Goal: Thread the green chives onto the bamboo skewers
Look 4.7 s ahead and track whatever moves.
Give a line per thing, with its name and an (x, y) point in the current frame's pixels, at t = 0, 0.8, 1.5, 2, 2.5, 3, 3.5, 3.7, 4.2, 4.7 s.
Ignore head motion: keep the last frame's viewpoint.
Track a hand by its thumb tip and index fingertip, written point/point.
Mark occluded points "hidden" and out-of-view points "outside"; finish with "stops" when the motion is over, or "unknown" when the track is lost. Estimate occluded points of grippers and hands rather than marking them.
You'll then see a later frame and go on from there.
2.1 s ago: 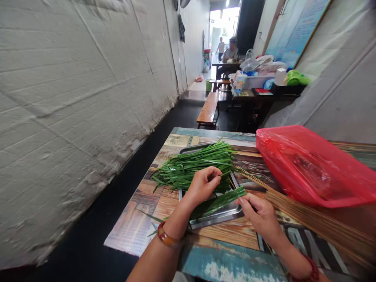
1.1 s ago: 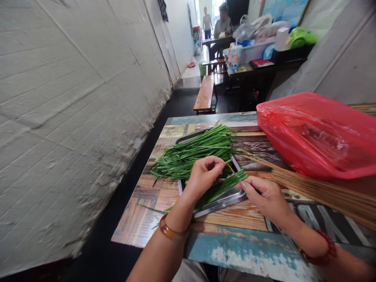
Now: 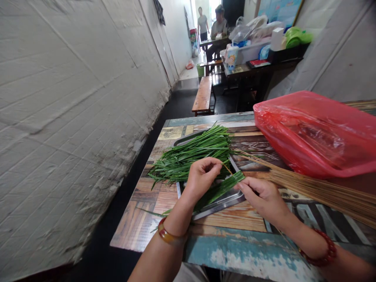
small bunch of green chives: (217, 190) (218, 190) (218, 190) (219, 190) (219, 189) (219, 189) (220, 189) (220, 189) (224, 184) (222, 186)
left hand: (222, 165)/(223, 168) (223, 165)/(223, 166) (221, 165)/(223, 166) (221, 165)/(223, 167) (221, 167)/(223, 169) (220, 165)/(222, 168) (220, 166)/(223, 169) (220, 166)/(225, 169) (228, 172)/(234, 171) (225, 170)/(230, 175)

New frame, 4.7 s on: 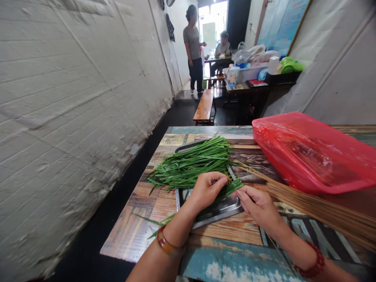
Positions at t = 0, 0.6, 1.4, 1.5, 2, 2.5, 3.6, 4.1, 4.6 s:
left hand: (226, 178)/(230, 184) (210, 168)/(219, 167) (231, 185)/(232, 196) (229, 183)/(229, 193) (228, 182)/(224, 195) (223, 178)/(226, 183) (212, 174)/(215, 175) (220, 173)/(221, 173) (220, 174)/(220, 176)

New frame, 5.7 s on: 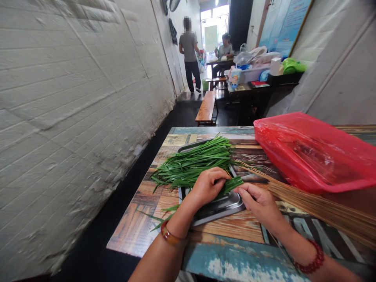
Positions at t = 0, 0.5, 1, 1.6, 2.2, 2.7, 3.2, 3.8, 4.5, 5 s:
left hand: (227, 180)/(233, 181) (231, 183)/(233, 191) (215, 168)/(219, 166) (216, 156)/(216, 159) (214, 170)/(216, 172) (210, 174)/(215, 175) (217, 175)/(220, 174) (216, 174)/(217, 175) stops

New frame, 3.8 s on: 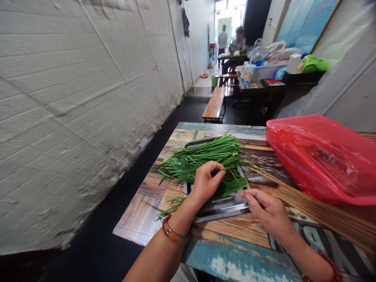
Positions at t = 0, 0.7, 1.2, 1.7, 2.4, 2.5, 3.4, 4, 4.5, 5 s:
left hand: (224, 172)/(225, 173) (225, 172)/(225, 174) (224, 172)/(225, 174) (225, 172)/(228, 175) (229, 175)/(232, 177) (230, 176)/(234, 178) (223, 173)/(226, 173) (219, 167)/(224, 168) (224, 168)/(227, 170) (222, 166)/(223, 171)
right hand: (247, 196)/(240, 197) (247, 196)/(239, 196) (246, 196)/(238, 195) (246, 195)/(238, 195) (247, 195)/(239, 197) (247, 194)/(239, 196) (247, 197)/(244, 205) stops

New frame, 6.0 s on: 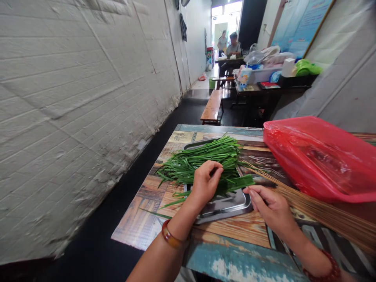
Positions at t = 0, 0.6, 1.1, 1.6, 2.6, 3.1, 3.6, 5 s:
left hand: (221, 169)/(223, 172) (221, 168)/(221, 169) (220, 168)/(221, 170) (226, 171)/(227, 174) (226, 172)/(230, 174) (227, 172)/(230, 175) (228, 173)/(231, 175) (236, 182)/(238, 180)

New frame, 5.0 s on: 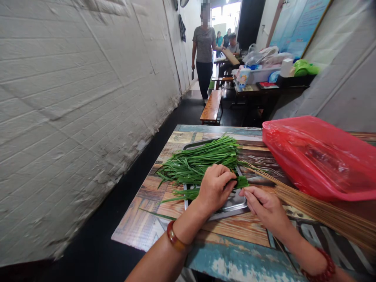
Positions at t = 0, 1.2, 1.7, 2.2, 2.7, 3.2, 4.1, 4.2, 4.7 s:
bamboo skewer: (243, 190) (242, 193) (242, 195) (247, 200) (248, 210) (248, 207) (249, 210) (248, 207) (249, 210)
small bunch of green chives: (234, 184) (236, 186) (237, 188) (224, 187) (223, 197) (226, 193) (227, 197) (226, 194) (228, 198)
left hand: (235, 182)/(237, 180) (236, 183)/(237, 183) (239, 186)/(239, 187) (219, 168)/(218, 169) (229, 190)/(233, 186) (239, 191)/(237, 188) (227, 185)/(228, 187) (227, 183)/(227, 185) (230, 183)/(232, 186)

